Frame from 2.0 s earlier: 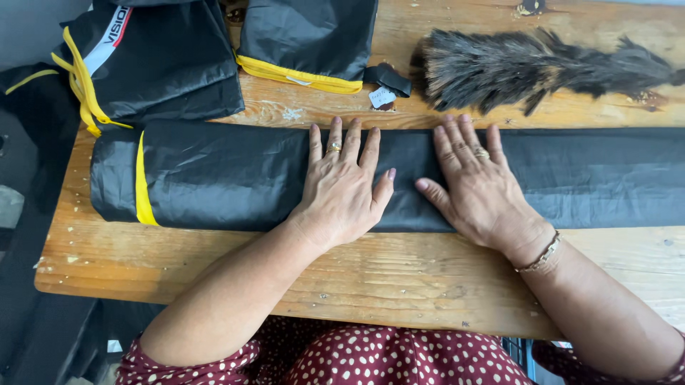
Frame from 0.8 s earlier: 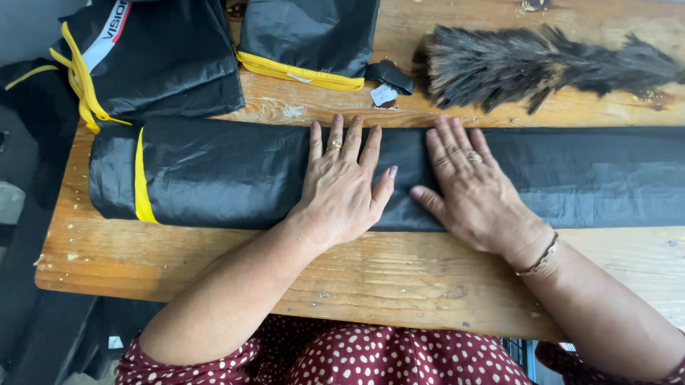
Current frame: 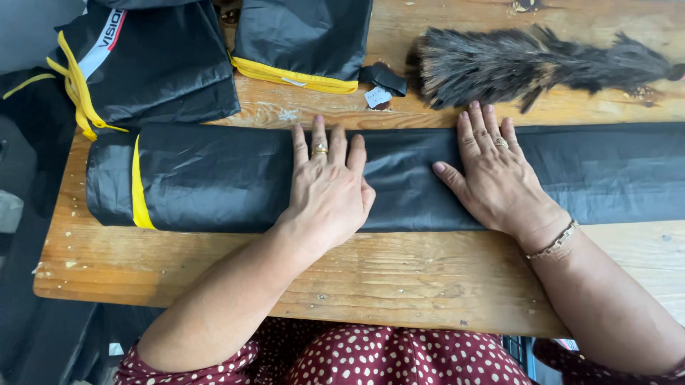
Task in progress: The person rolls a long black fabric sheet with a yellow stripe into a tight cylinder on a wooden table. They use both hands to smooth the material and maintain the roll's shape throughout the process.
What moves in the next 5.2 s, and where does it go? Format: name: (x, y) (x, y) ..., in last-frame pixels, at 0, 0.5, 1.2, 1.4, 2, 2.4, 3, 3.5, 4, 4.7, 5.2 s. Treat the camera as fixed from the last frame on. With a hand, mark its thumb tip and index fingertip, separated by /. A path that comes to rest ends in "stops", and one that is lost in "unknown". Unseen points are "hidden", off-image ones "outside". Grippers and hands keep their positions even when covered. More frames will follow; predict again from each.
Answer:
long black fabric roll with yellow stripe: (424, 180) (422, 182) (418, 181) (420, 180) (392, 201) (388, 199) (389, 201) (386, 201) stops
left hand: (364, 183)/(359, 137) (404, 203)/(395, 150) (398, 199)/(391, 154) (401, 198)/(388, 157) (398, 195)/(390, 148) stops
right hand: (438, 168)/(463, 116) (415, 187)/(430, 128) (417, 190)/(429, 132) (446, 162)/(465, 114) (427, 180)/(450, 123) (398, 222)/(411, 156) (422, 186)/(443, 127) (429, 183)/(449, 125) (408, 215)/(413, 154) (404, 219)/(408, 160) (414, 203)/(422, 146)

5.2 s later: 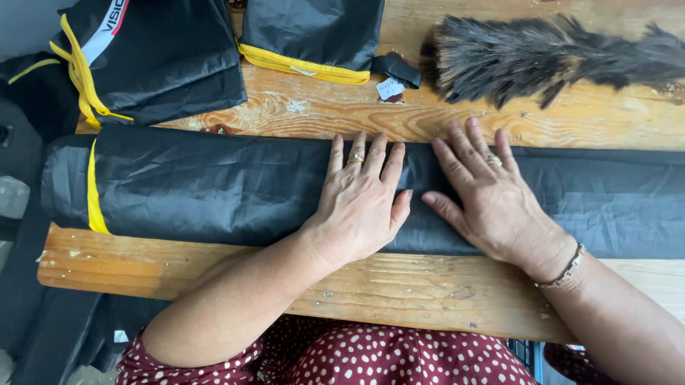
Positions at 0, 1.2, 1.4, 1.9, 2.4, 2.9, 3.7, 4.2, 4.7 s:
right hand: (427, 200)/(437, 140) (432, 194)/(445, 140) (425, 205)/(434, 147) (426, 205)/(435, 145) (450, 179)/(479, 121) (414, 229)/(420, 160) (402, 239)/(404, 168) (433, 198)/(451, 130) (450, 184)/(472, 125)

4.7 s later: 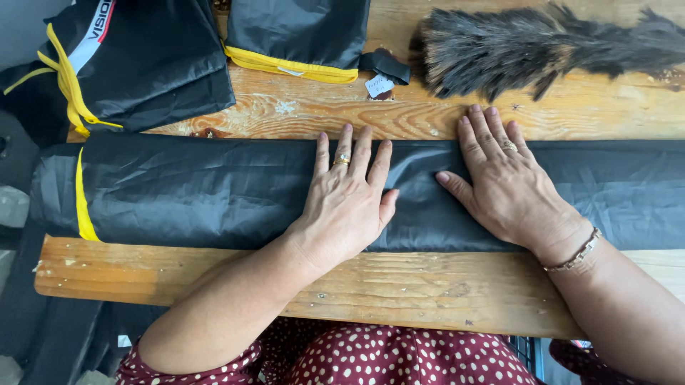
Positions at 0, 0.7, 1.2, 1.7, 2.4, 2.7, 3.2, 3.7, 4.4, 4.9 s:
long black fabric roll with yellow stripe: (383, 196) (362, 206) (347, 198) (346, 194) stops
left hand: (396, 193)/(388, 142) (421, 218)/(415, 159) (407, 204)/(398, 144) (401, 198)/(390, 141) stops
right hand: (441, 180)/(462, 120) (433, 182)/(451, 122) (407, 230)/(411, 162) (452, 163)/(485, 102) (445, 168)/(471, 109) (404, 231)/(407, 160) (441, 172)/(467, 109) (431, 184)/(449, 120) (407, 209)/(413, 143) (406, 215)/(410, 152)

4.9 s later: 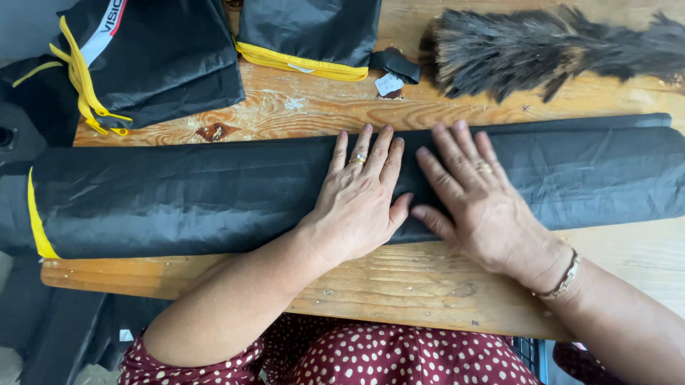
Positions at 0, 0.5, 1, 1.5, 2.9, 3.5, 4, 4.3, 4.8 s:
long black fabric roll with yellow stripe: (354, 190) (354, 191) (353, 190) (397, 176) (430, 176) (443, 170) stops
left hand: (410, 197)/(400, 139) (411, 197)/(400, 141) (409, 196)/(400, 139) (408, 190)/(397, 135) (417, 198)/(416, 139) (402, 181)/(387, 129) (400, 181)/(387, 128) (407, 181)/(386, 130) (408, 183)/(387, 129)
right hand: (415, 214)/(420, 151) (456, 163)/(481, 107) (415, 205)/(423, 141) (476, 178)/(476, 129) (431, 202)/(431, 145) (409, 227)/(411, 163) (418, 207)/(426, 142) (425, 195)/(434, 134) (400, 232)/(403, 164)

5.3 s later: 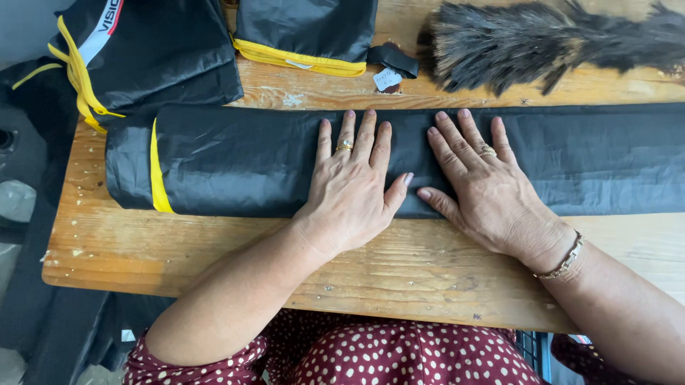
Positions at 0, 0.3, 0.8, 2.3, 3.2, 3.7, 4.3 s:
long black fabric roll with yellow stripe: (442, 164) (439, 162) (439, 163) (434, 164) (384, 193) (387, 190) (389, 190)
left hand: (409, 178)/(386, 124) (406, 182)/(386, 124) (406, 180)/(387, 124) (396, 182)/(390, 128) (405, 191)/(400, 142) (394, 185)/(396, 134) (395, 184)/(396, 134)
right hand: (421, 195)/(431, 131) (400, 229)/(405, 158) (425, 194)/(436, 128) (444, 170)/(477, 99) (416, 196)/(421, 136) (422, 198)/(441, 124) (429, 190)/(445, 117)

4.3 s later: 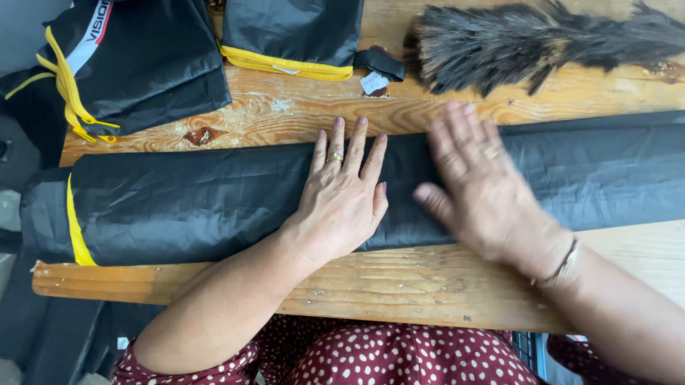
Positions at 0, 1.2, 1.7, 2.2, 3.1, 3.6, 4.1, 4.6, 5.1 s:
long black fabric roll with yellow stripe: (378, 192) (468, 165) (468, 164) (471, 163) (393, 182) (367, 190) (320, 197) stops
left hand: (384, 187)/(383, 137) (377, 169)/(359, 116) (380, 176)/(366, 122) (386, 182)/(392, 123) (397, 185)/(407, 134) (422, 186)/(435, 137) (377, 188)/(381, 142) (410, 191)/(424, 140) (410, 191)/(423, 139)
right hand: (418, 192)/(431, 119) (420, 197)/(435, 128) (390, 231)/(391, 159) (390, 216)/(397, 146) (459, 186)/(480, 129) (422, 215)/(434, 155) (478, 174)/(517, 110) (509, 157)/(539, 102) (452, 187)/(466, 124)

